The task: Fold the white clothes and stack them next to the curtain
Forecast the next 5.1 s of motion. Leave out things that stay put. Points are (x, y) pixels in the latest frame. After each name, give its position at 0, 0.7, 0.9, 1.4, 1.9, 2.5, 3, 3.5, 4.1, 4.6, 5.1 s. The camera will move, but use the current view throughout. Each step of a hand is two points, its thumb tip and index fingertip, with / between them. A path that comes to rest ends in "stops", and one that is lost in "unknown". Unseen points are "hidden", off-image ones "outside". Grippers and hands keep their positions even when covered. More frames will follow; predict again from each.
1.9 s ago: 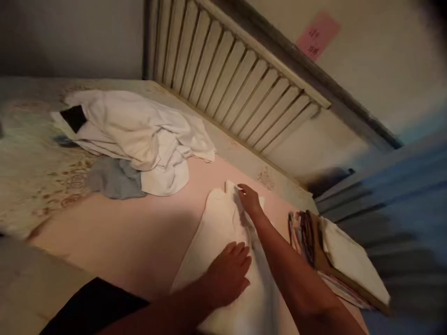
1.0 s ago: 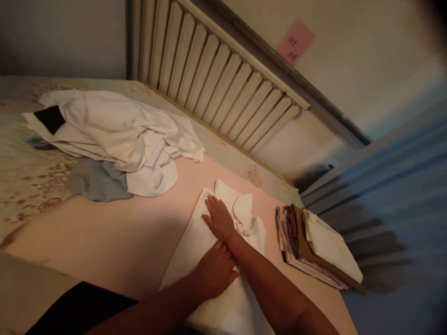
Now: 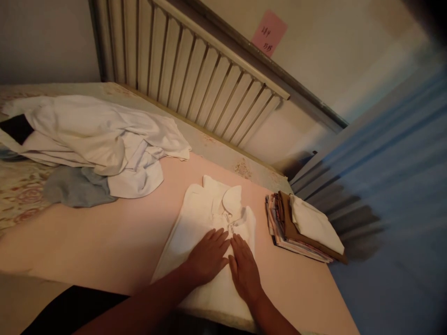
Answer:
right hand: (232, 257)/(230, 238) (231, 243)/(237, 229) (232, 238)/(234, 226) (230, 232)/(231, 220) (242, 225)/(250, 215) (235, 224)/(240, 216) stops

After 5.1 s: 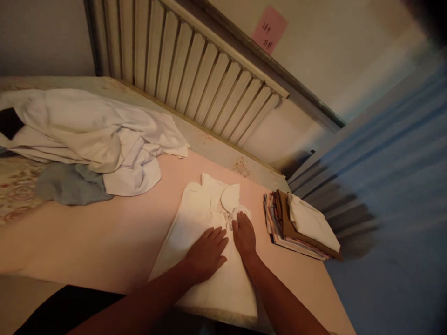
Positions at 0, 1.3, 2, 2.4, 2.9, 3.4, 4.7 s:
left hand: (227, 258)/(229, 240) (227, 258)/(230, 240) (227, 258)/(229, 240) (227, 257)/(230, 240) (225, 257)/(230, 240) (222, 256)/(229, 239) (162, 301)/(179, 273)
right hand: (235, 221)/(238, 213) (235, 221)/(237, 213) (235, 221)/(237, 213) (235, 221)/(237, 214) (242, 227)/(243, 216) (236, 271)/(237, 251) (255, 299)/(248, 279)

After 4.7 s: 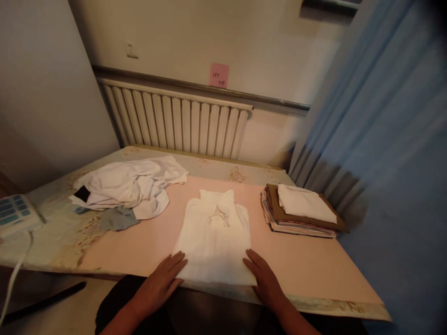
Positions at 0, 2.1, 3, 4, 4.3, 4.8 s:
white collared shirt: (215, 242) (215, 230) (219, 229) (216, 238) stops
left hand: (179, 280)/(187, 260) (185, 223)/(182, 234) (186, 226)/(185, 229) (213, 235)/(212, 223) (226, 240)/(226, 228) (226, 240)/(225, 228)
right hand: (255, 277)/(244, 260) (244, 227)/(246, 236) (253, 233)/(253, 235) (254, 240)/(253, 242) stops

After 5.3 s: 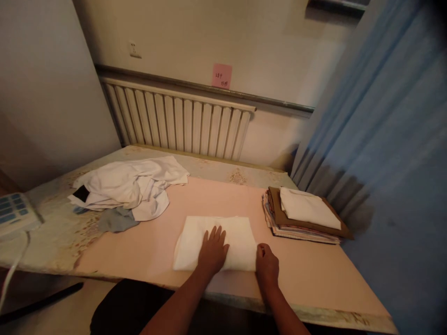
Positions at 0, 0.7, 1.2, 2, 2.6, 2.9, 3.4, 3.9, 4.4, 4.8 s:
left hand: (227, 244)/(226, 232) (225, 244)/(226, 232) (217, 242)/(216, 229) (194, 238)/(192, 226) (203, 235)/(202, 223) (215, 238)/(216, 226) (210, 234)/(208, 223) (205, 237)/(204, 226) stops
right hand: (262, 248)/(258, 249) (231, 245)/(225, 234) stops

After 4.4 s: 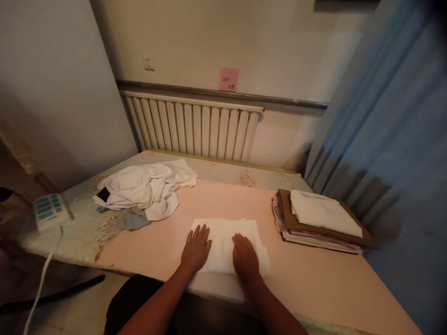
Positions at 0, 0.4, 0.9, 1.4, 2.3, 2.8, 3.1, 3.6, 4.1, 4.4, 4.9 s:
right hand: (239, 247)/(233, 238) (238, 247)/(232, 238) (214, 247)/(212, 236) (226, 240)/(225, 229) (246, 245)/(246, 234) stops

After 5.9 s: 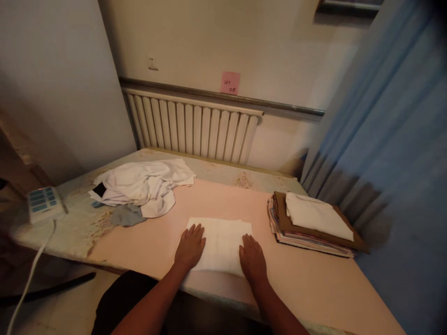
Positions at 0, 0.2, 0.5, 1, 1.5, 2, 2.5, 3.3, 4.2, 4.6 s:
left hand: (203, 238)/(205, 229) (203, 239)/(205, 229) (203, 238)/(205, 229) (203, 238)/(204, 228) (203, 238)/(204, 228) (203, 238)/(204, 228) (203, 238)/(205, 229) (221, 242)/(221, 233) (212, 247)/(215, 235) (207, 245)/(209, 233)

